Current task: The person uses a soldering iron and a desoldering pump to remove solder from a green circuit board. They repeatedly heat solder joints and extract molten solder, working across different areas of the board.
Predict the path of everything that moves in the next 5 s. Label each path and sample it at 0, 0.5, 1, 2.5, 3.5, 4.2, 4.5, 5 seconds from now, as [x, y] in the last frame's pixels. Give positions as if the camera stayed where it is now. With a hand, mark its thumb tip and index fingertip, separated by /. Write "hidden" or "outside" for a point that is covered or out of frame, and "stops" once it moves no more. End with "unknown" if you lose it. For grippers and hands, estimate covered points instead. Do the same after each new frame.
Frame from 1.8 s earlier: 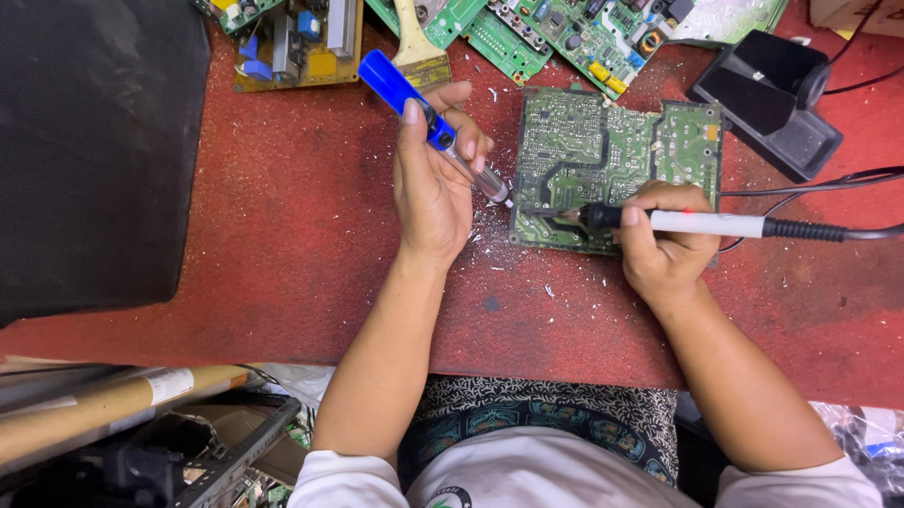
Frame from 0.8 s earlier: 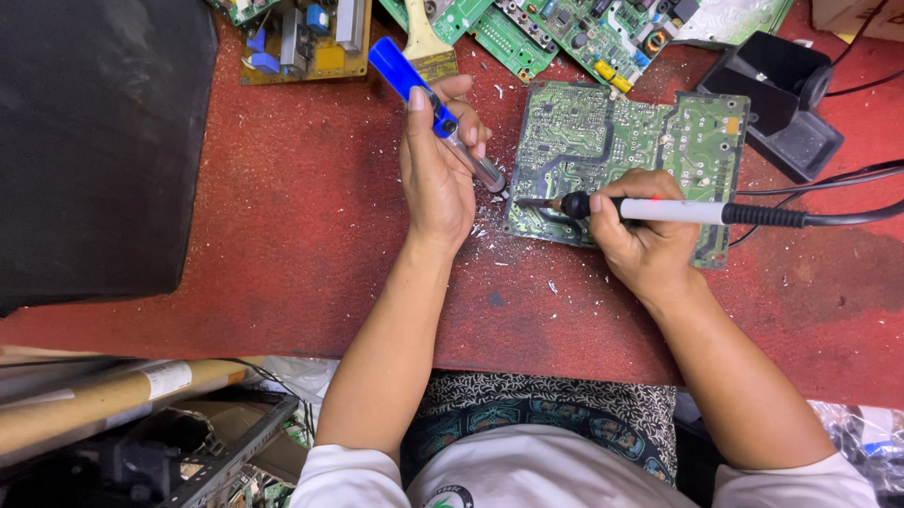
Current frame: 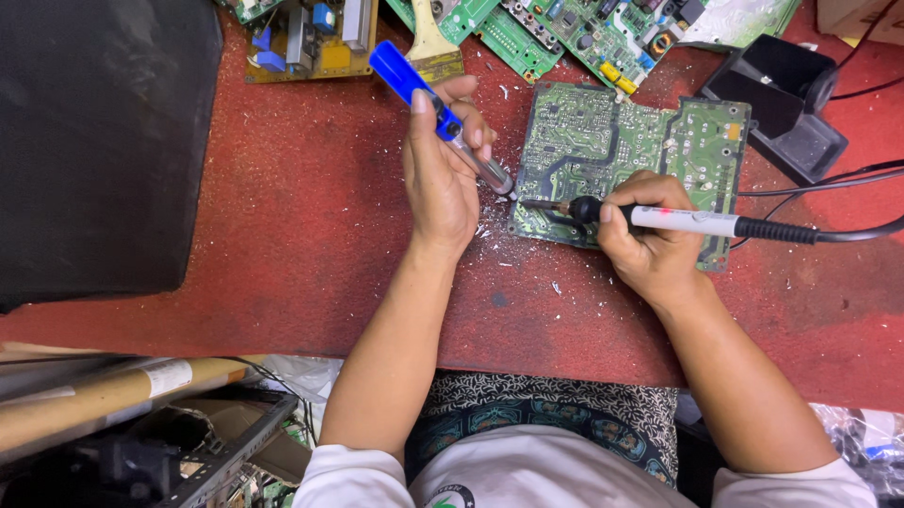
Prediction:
blue and silver desoldering pump: [445, 121] [456, 124] [549, 165] [466, 136] stops
white and black soldering iron: [660, 219] [669, 218] [746, 195] [694, 205] [692, 209] [668, 224] stops
left hand: [417, 100]/[472, 88] [431, 106]/[488, 93] [569, 177]/[568, 144] [441, 127]/[480, 92] [447, 128]/[480, 90] [451, 124]/[486, 96] [441, 120]/[478, 94] [441, 120]/[478, 95]
right hand: [604, 205]/[617, 205] [619, 205]/[630, 203] [719, 171]/[708, 186] [648, 195]/[651, 198] [647, 201]/[646, 203] [614, 207]/[621, 205] stops

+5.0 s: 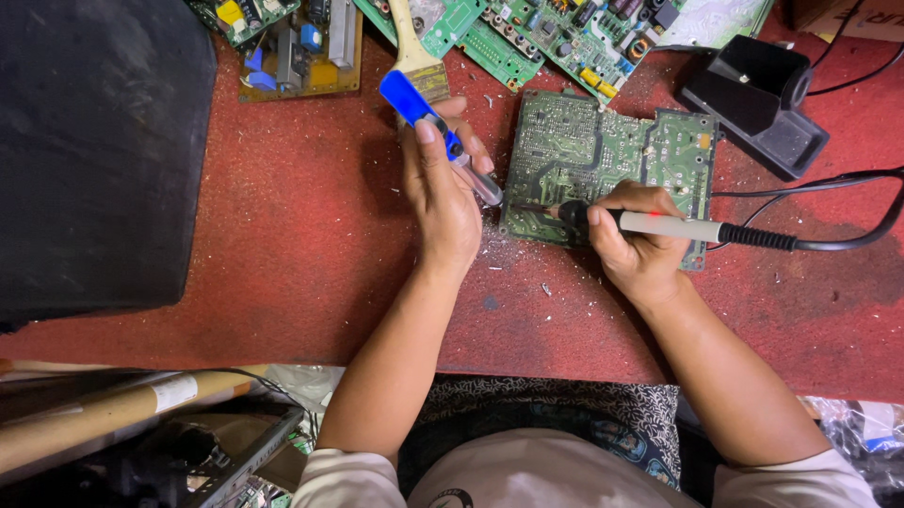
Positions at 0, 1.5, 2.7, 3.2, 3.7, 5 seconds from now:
blue and silver desoldering pump: [446, 140] [454, 147] [487, 161] [419, 159] [431, 153] [439, 153]
white and black soldering iron: [648, 223] [685, 210] [687, 204] [686, 206] [680, 208] [674, 209]
left hand: [421, 131]/[456, 106] [427, 143]/[465, 112] [521, 172]/[509, 127] [411, 150]/[439, 157] [402, 140]/[400, 92] [412, 137]/[421, 92]
right hand: [592, 212]/[603, 207] [642, 196]/[641, 199] [647, 187]/[647, 191] [642, 192]/[642, 198] stops

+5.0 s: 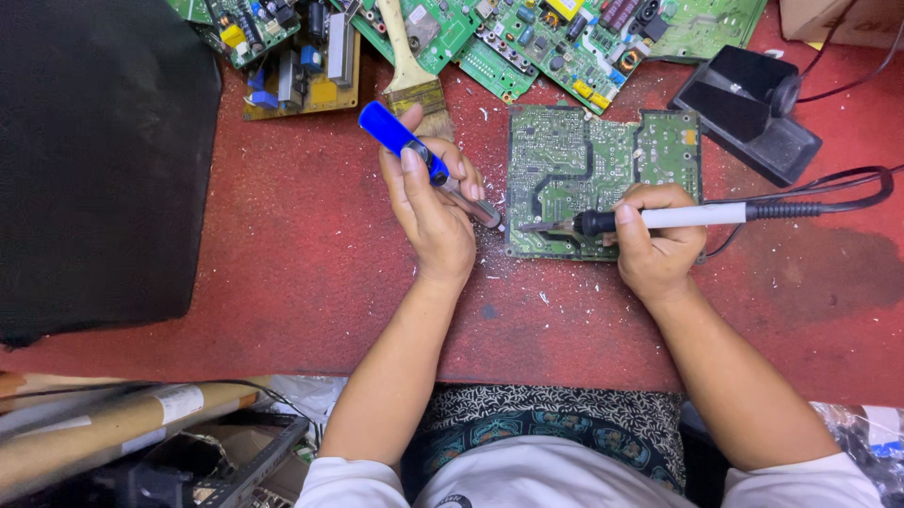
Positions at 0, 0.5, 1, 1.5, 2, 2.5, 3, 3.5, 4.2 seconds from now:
white and black soldering iron: [667, 217] [655, 221] [650, 223] [651, 220] [650, 222] stops
left hand: [407, 154]/[415, 110] [404, 151]/[417, 112] [409, 152]/[423, 117] [414, 155]/[442, 130] stops
right hand: [628, 203]/[629, 207] [605, 209]/[613, 209] [597, 212]/[607, 206] [595, 213]/[602, 207] [598, 213]/[603, 209] [594, 217]/[600, 212] stops

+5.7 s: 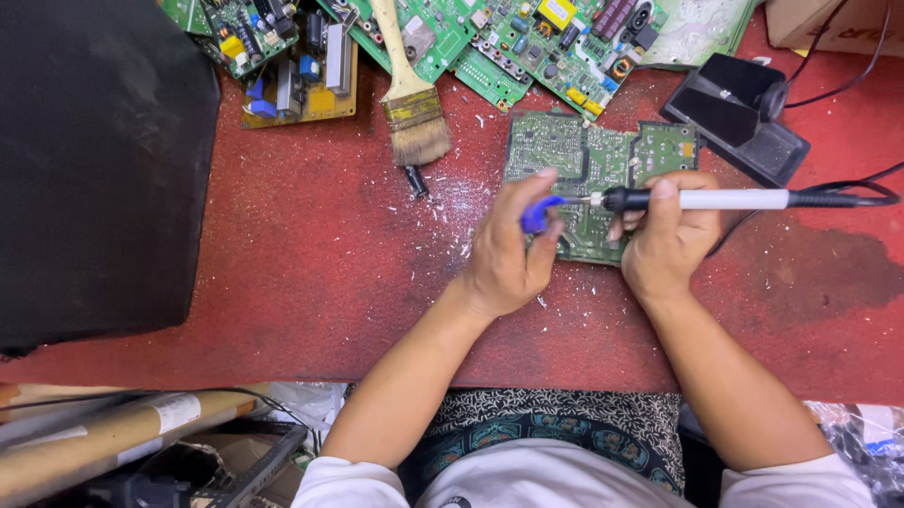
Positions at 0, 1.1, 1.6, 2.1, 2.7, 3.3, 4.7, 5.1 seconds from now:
blue and silver desoldering pump: [535, 219] [401, 175] [428, 173] [427, 174] [423, 168] [424, 167] [431, 172] [511, 197]
white and black soldering iron: [701, 199] [668, 204] [659, 206] [656, 205] [641, 223] [634, 227] [644, 218] [704, 206]
left hand: [548, 218]/[540, 169] [384, 150]/[342, 101] [399, 157]/[410, 115] [401, 159]/[416, 116] [397, 155]/[414, 114] [398, 153]/[416, 114] [420, 159]/[425, 119] [533, 211]/[528, 154]
right hand: [666, 183]/[652, 186] [623, 193]/[626, 200] [616, 196]/[619, 202] [618, 198]/[614, 201] [590, 214]/[595, 211] [583, 218]/[590, 212] [595, 210]/[601, 208] [666, 185]/[656, 189]

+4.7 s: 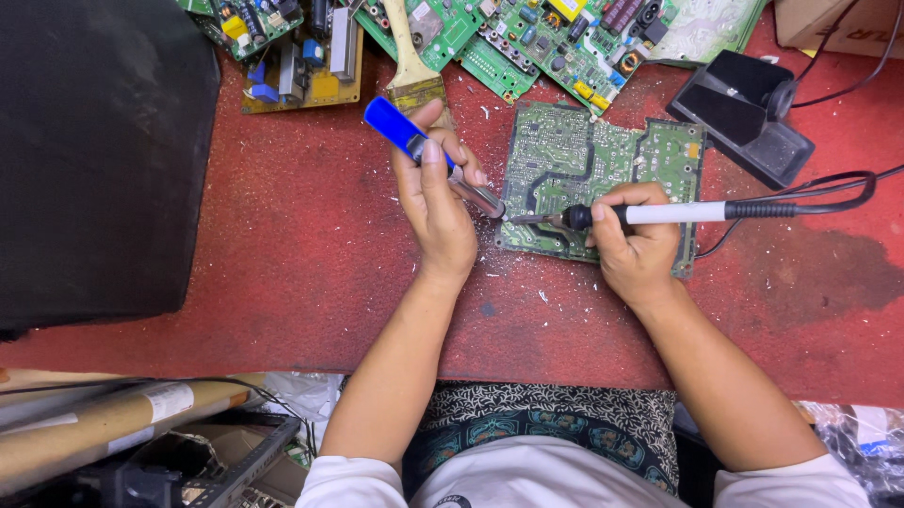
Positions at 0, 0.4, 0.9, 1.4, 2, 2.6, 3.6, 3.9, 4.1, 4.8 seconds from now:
blue and silver desoldering pump: [439, 161] [520, 189] [409, 156] [380, 160] [388, 157] [424, 158] stops
white and black soldering iron: [651, 214] [713, 203] [702, 200] [683, 200] [674, 203] [666, 210] [651, 231] [642, 235] stops
left hand: [429, 147]/[434, 106] [542, 203]/[539, 145] [404, 160]/[425, 121] [326, 124]/[349, 94] [342, 130]/[354, 101] [408, 130]/[407, 103] stops
right hand: [601, 205]/[608, 203] [675, 181]/[664, 186] [662, 181]/[655, 186] [637, 187]/[635, 192] [631, 193]/[630, 200] [621, 201]/[621, 208] [599, 221]/[604, 217] [587, 226]/[594, 218] [585, 228]/[593, 219] [577, 233]/[584, 221]

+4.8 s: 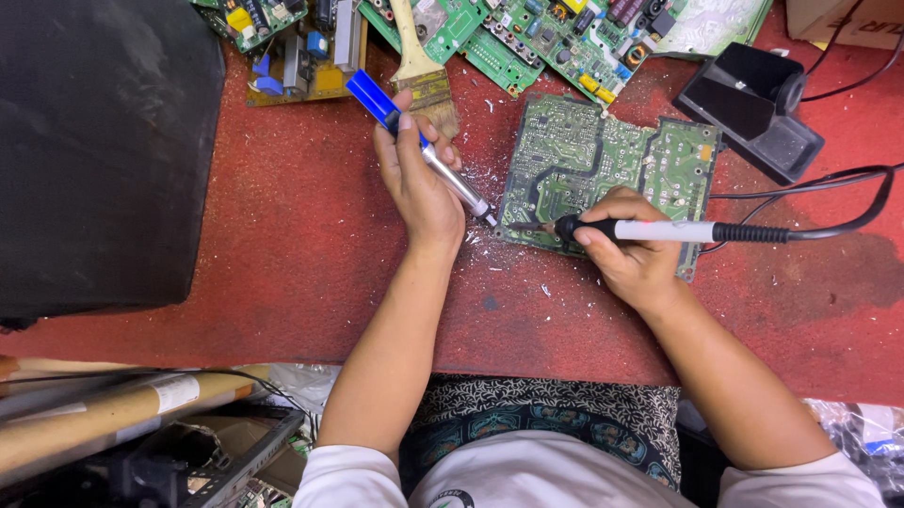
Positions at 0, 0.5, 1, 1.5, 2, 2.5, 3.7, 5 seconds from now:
left hand: [408, 123]/[409, 98] [407, 122]/[408, 100] [408, 123]/[409, 98] [408, 122]/[409, 98] [407, 121]/[409, 98] [409, 122]/[409, 97] [410, 122]/[410, 97] [434, 130]/[415, 99]
right hand: [580, 228]/[588, 215] [577, 228]/[578, 214] [584, 220]/[580, 202] [580, 224]/[576, 206] [569, 238]/[574, 214] [575, 228]/[572, 211] [566, 236]/[569, 214] [581, 222]/[603, 213]

